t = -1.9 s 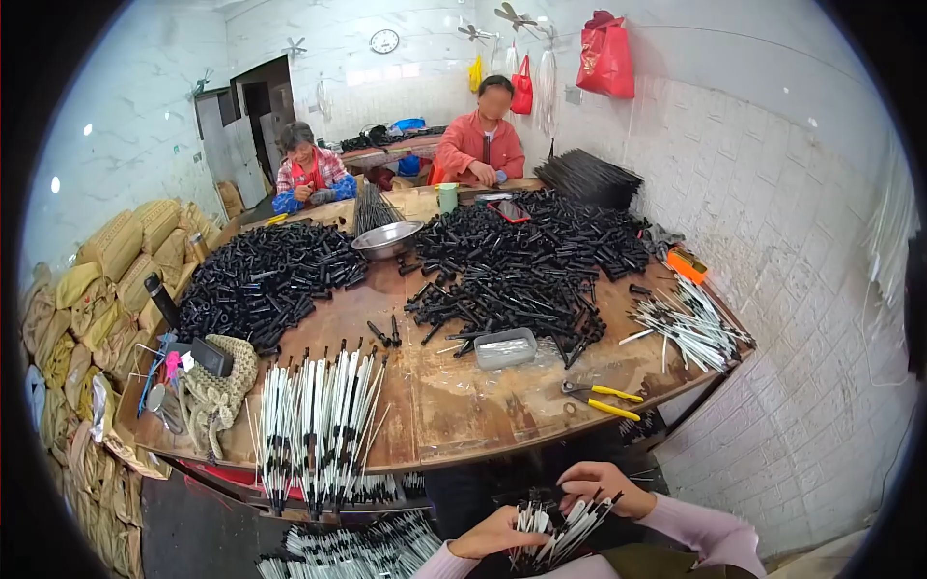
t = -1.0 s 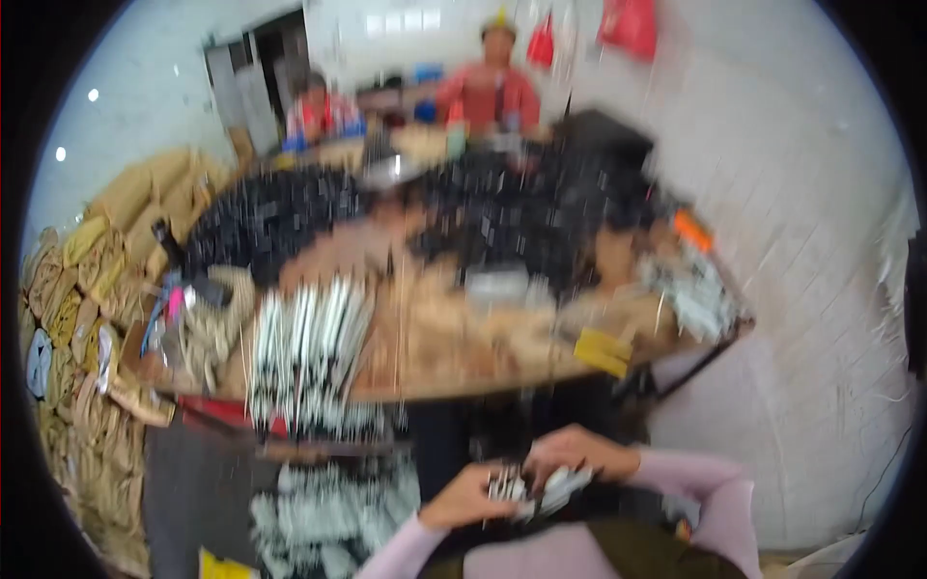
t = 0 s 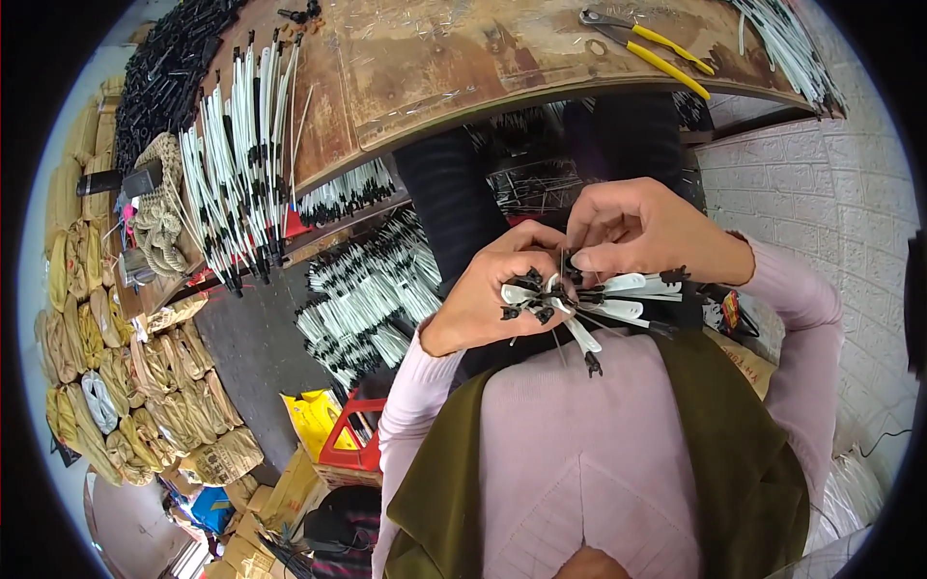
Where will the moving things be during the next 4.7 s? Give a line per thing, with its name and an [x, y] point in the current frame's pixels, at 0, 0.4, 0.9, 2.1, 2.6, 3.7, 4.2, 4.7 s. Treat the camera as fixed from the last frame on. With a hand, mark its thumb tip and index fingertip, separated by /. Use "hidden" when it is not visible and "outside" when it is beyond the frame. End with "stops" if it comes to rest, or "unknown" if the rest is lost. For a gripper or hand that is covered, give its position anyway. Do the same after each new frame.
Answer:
white umbrella rib assembly with black hub: [571, 295] [567, 296] [563, 305] [562, 280] [575, 296] [586, 276] [564, 223] [564, 232]
left hand: [559, 315]/[563, 293] [555, 327]/[557, 289] [556, 325]/[551, 288] [556, 305]/[549, 269] [549, 305]/[553, 280] [570, 292]/[566, 225] [558, 253]/[530, 221] [570, 252]/[537, 221]
right hand: [588, 265]/[580, 252] [585, 249]/[575, 249] [585, 286]/[583, 279] [570, 302]/[570, 262] [584, 317]/[579, 281] [603, 295]/[570, 223] [565, 223]/[570, 167] [598, 242]/[588, 174]

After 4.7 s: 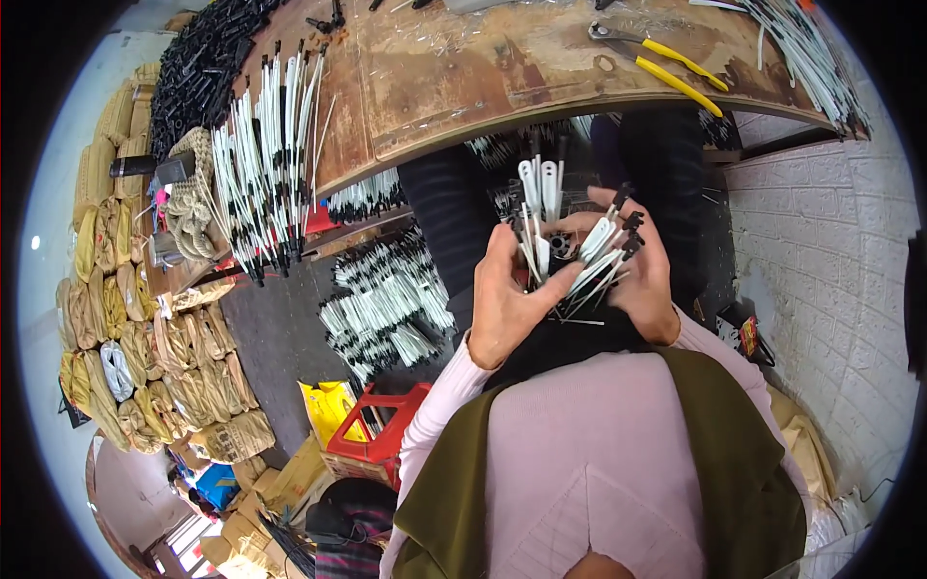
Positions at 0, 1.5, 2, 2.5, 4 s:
white umbrella rib assembly with black hub: [565, 249] [485, 273] [524, 258] [545, 311] [547, 304]
yellow-handled pliers: [660, 59] [660, 59] [690, 89] [634, 306] [613, 299]
left hand: [571, 269]/[541, 236] [500, 260]/[485, 235] [558, 267]/[549, 249] [576, 327]/[572, 291] [579, 335]/[585, 283]
right hand: [592, 262]/[591, 193] [635, 168]/[639, 160] [681, 114]/[661, 99] [642, 316]/[619, 290] [642, 319]/[627, 284]

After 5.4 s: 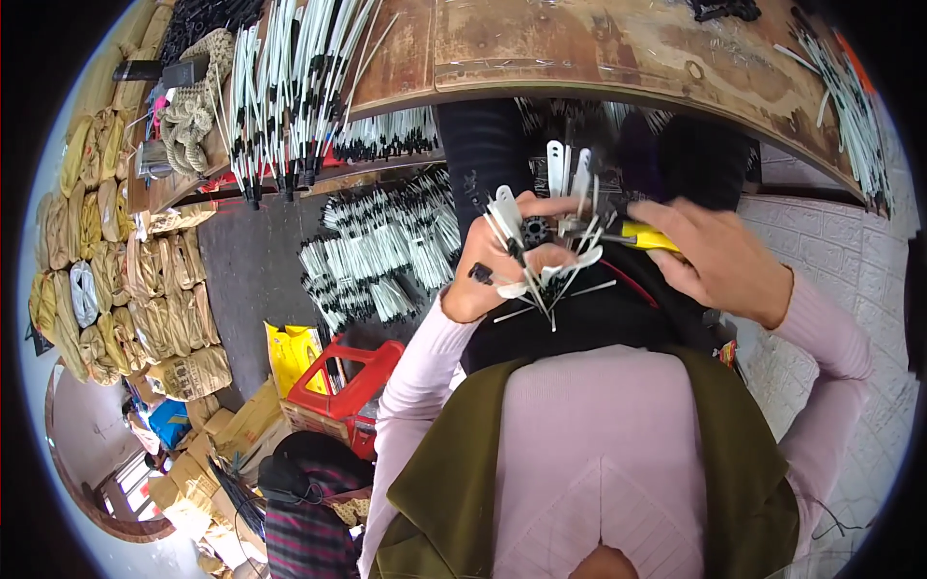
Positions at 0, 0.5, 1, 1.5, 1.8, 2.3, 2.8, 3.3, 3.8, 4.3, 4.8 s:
white umbrella rib assembly with black hub: [540, 239] [538, 254] [558, 260] [567, 256] [595, 248] [410, 28] [358, 22] hidden hidden hidden hidden
yellow-handled pliers: [623, 234] [621, 271] [640, 275] [645, 272] [665, 277] [694, 59] [769, 78] [790, 90] stops
bunch of white ribs with black tips: hidden hidden hidden hidden hidden hidden hidden [855, 145] [843, 114] [745, 112] [758, 123]
left hand: [567, 264]/[574, 227] [571, 282]/[564, 227] [577, 298]/[566, 257] [592, 300]/[575, 252] [600, 285]/[588, 251] outside outside outside [748, 148]/[763, 150] [712, 10]/[705, 8] [758, 65]/[764, 59]
right hand: [659, 252]/[651, 206] [619, 300]/[630, 288] [641, 282]/[642, 302] [645, 287]/[683, 321] [659, 295]/[685, 294] [696, 88]/[679, 72] [700, 117]/[714, 88] [857, 207]/[865, 203] [850, 182]/[831, 180] [766, 196]/[745, 190] [855, 190]/[861, 176]

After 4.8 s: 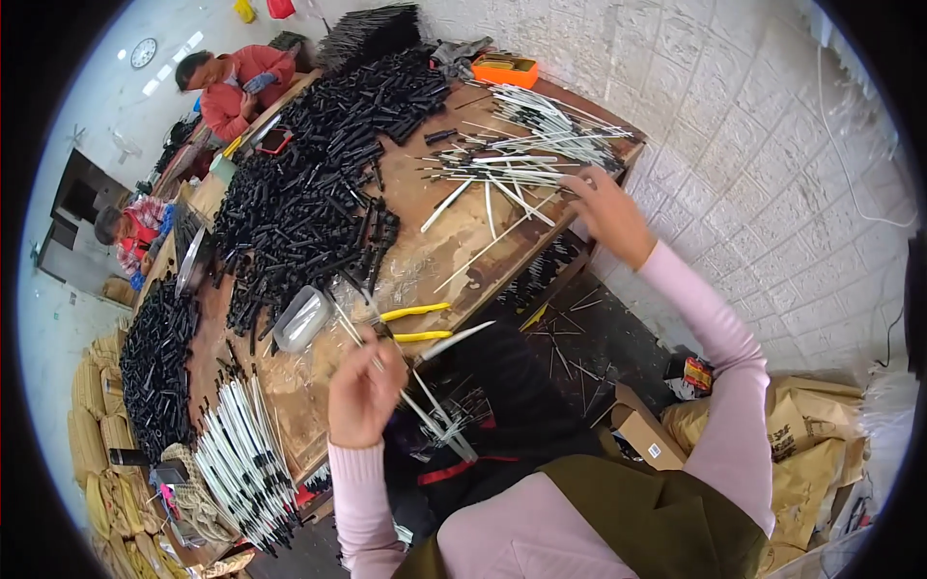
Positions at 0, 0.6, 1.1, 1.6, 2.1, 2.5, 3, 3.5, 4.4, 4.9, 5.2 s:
bunch of white ribs with black tips: [406, 379] [416, 338] [400, 313] [404, 360] [443, 341] [433, 320] [438, 305] [425, 294] [407, 255] [360, 349] [395, 383]
left hand: [372, 346]/[373, 333] [388, 295]/[390, 274] [380, 261]/[377, 255] [387, 336]/[386, 322] [441, 305]/[438, 295] [410, 276]/[413, 263] [428, 252]/[431, 231] [398, 241]/[401, 223] [375, 202]/[377, 187] [325, 316]/[320, 300] [355, 332]/[351, 313]
right hand: [574, 211]/[566, 195] [522, 206]/[512, 204] [526, 319]/[519, 315] [578, 174]/[585, 165] [579, 135]/[573, 126] [546, 139]/[534, 127] [545, 96]/[520, 78] [583, 62]/[571, 49] [552, 239]/[542, 233] [441, 181]/[448, 177] [432, 176]/[436, 166]

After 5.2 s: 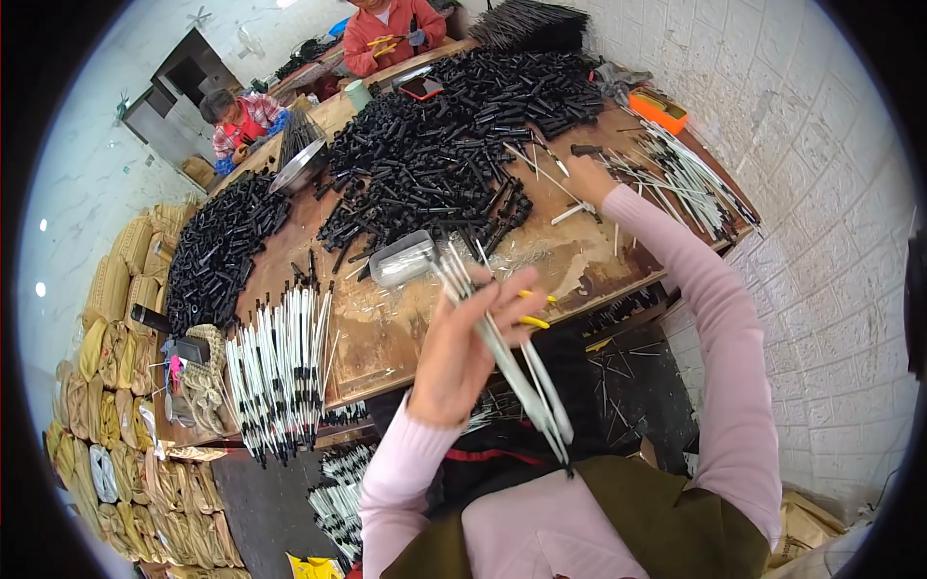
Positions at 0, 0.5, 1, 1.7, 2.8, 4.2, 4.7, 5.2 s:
bunch of white ribs with black tips: [500, 347] [517, 289] [561, 349] [535, 334] [490, 277] [504, 312] [534, 276] [528, 343]
left hand: [485, 287]/[485, 270] [523, 237]/[517, 229] [571, 322]/[581, 310] [535, 285]/[541, 275] [469, 217]/[467, 201] [502, 264]/[512, 251] [523, 221]/[525, 208] [490, 294]/[489, 270]
right hand: [568, 180]/[575, 172] [601, 305]/[597, 284] [683, 245]/[684, 237] [684, 221]/[685, 213] [696, 191]/[681, 183] [729, 149]/[723, 143] [686, 287]/[677, 280] [665, 333]/[664, 340]

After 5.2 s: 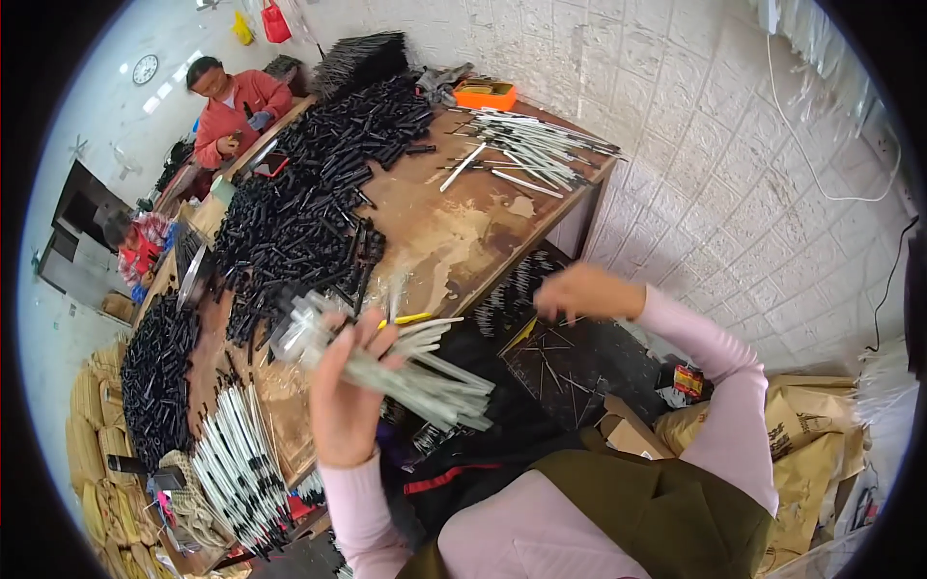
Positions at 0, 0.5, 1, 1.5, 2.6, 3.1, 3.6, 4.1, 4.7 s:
bunch of white ribs with black tips: [391, 371] [354, 415] [350, 405] [329, 448] [349, 443] [373, 459] [378, 457] stops
left hand: [336, 342]/[333, 321] [330, 381]/[332, 368] [305, 375]/[302, 357] [288, 436]/[293, 430] [352, 433]/[353, 417] [384, 446]/[386, 430] [390, 444]/[393, 428] stops
right hand: [547, 300]/[551, 306] [553, 132]/[550, 128] [538, 185]/[534, 197] [453, 419]/[447, 421] [292, 331]/[290, 326] [383, 430]/[362, 428] stops

